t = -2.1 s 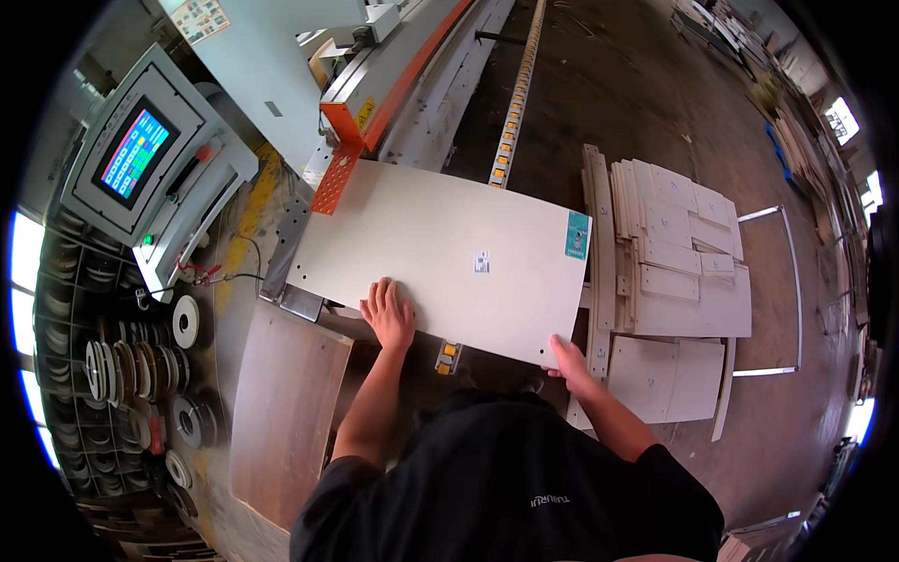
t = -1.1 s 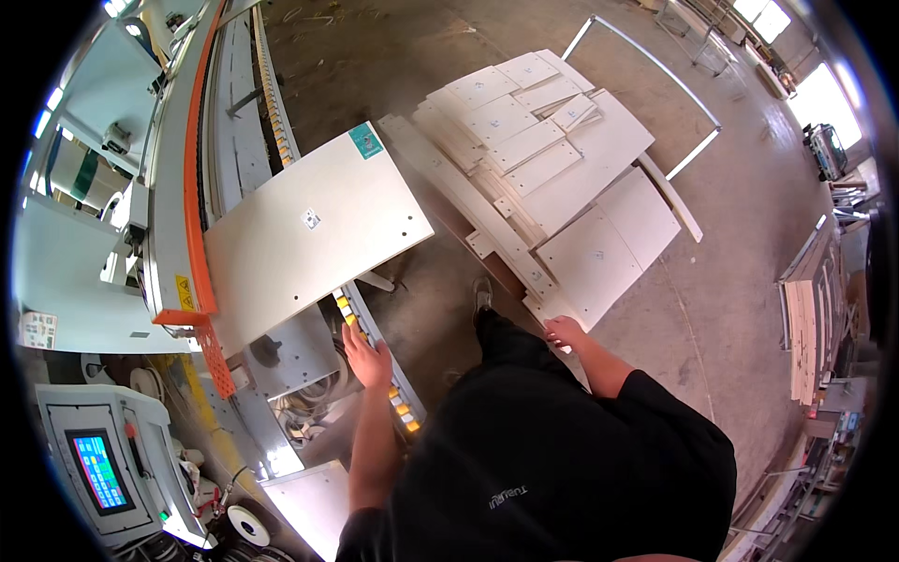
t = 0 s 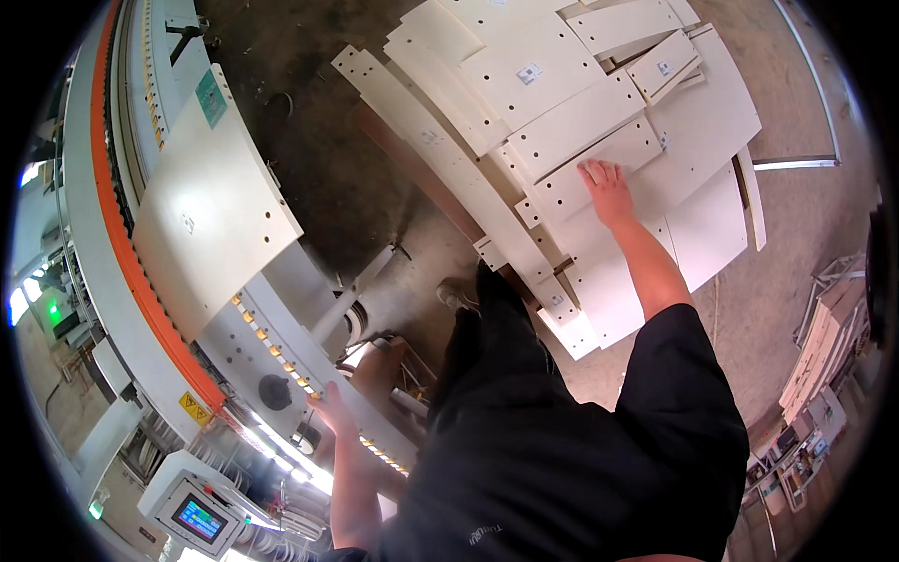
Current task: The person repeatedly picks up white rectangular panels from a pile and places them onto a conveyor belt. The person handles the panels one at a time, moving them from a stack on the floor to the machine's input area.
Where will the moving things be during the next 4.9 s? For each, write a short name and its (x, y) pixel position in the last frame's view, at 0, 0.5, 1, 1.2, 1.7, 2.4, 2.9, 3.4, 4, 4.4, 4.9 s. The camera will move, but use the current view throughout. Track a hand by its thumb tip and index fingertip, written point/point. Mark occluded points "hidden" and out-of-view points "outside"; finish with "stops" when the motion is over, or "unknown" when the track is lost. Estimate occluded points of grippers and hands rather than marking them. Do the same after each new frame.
narrow white drilled panel: hidden hidden hidden hidden hidden hidden hidden hidden hidden (454, 243) outside
narrow white drilled panel: hidden hidden hidden hidden hidden hidden hidden hidden hidden (542, 216) (286, 355)
narrow white drilled panel: (598, 170) (605, 189) (585, 137) (572, 132) (570, 135) (552, 176) (567, 164) (586, 195) (594, 191) (546, 219) (274, 387)
left hand: (331, 384)/(309, 389) (331, 385)/(308, 394) (331, 385)/(311, 394) (333, 386)/(312, 395) (336, 387)/(315, 396) (336, 386)/(317, 394) (336, 386)/(317, 395) (336, 386)/(316, 396) (335, 385)/(317, 394) (340, 376)/(306, 379) (331, 404)/(298, 371)
right hand: (599, 188)/(584, 163) (601, 198)/(584, 180) (591, 155)/(567, 129) (571, 155)/(539, 126) (548, 167)/(515, 149) (537, 197)/(524, 144) (575, 192)/(571, 136) (571, 211)/(609, 170) (576, 213)/(628, 194) (530, 236)/(549, 198) (305, 396)/(286, 334)

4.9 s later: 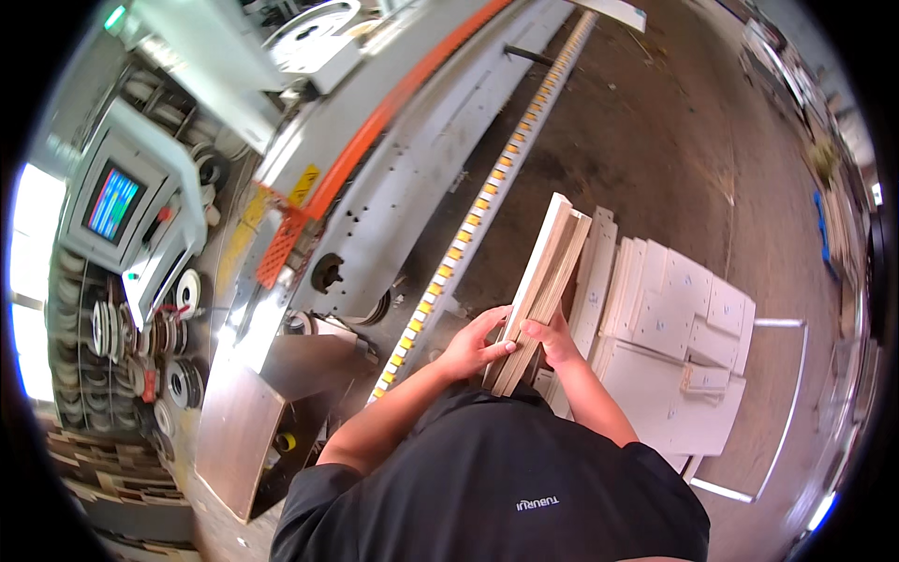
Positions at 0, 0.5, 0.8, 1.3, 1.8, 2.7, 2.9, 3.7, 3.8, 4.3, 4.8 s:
narrow white drilled panel: (528, 285) (302, 325) (272, 331) (279, 303) (303, 256) (203, 204) stops
narrow white drilled panel: (538, 298) (326, 336) (317, 335) (344, 297) (359, 254) (308, 276) (294, 285) (282, 306) (284, 301) (298, 281) (327, 234)
narrow white drilled panel: (549, 303) (433, 298) (468, 298) (499, 288) (515, 280) (458, 268) (433, 273) (489, 279) (492, 276) (496, 270) (510, 264)
left hand: (511, 347)/(511, 309) (359, 317)/(361, 314) (328, 327)/(319, 324) (315, 299)/(297, 300) (334, 265)/(315, 265) (454, 322)/(451, 282) (421, 313)/(425, 295) (324, 316)/(310, 313) (323, 311)/(306, 309) (329, 292)/(309, 292) (355, 243)/(334, 242)
right hand: (526, 326)/(535, 289) (432, 307)/(435, 280) (469, 296)/(468, 281) (504, 281)/(502, 274) (521, 274)/(517, 269) (454, 279)/(466, 255) (435, 284)/(443, 261) (492, 269)/(493, 265) (494, 268)/(496, 263) (497, 271)/(506, 261) (505, 272)/(523, 255)

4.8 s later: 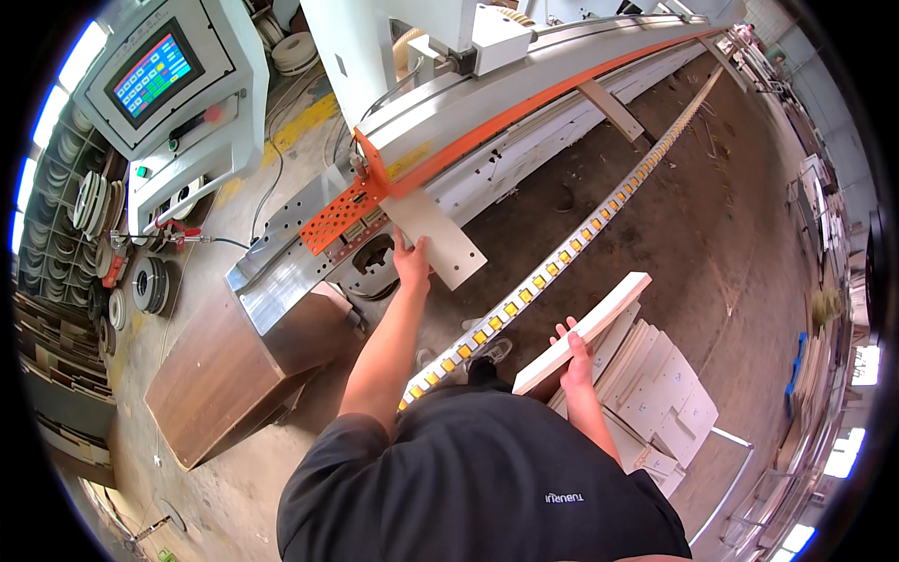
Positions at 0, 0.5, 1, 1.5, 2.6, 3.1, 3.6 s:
narrow white drilled panel: (431, 236) (537, 236) stops
narrow white drilled panel: (583, 333) (588, 329) (507, 312) (457, 317) (388, 269) (438, 230) (493, 198)
left hand: (426, 240)/(399, 225) (537, 372)/(546, 332) (466, 345)/(450, 339) (427, 348)/(417, 339) (386, 275)/(357, 262) (430, 237)/(401, 222) (501, 318)/(508, 288)
right hand: (571, 335)/(583, 320) (560, 331)/(582, 317) (541, 320)/(573, 295) (540, 320)/(551, 302) (539, 393)/(544, 384) (551, 399)/(556, 391) (497, 467)/(498, 464)

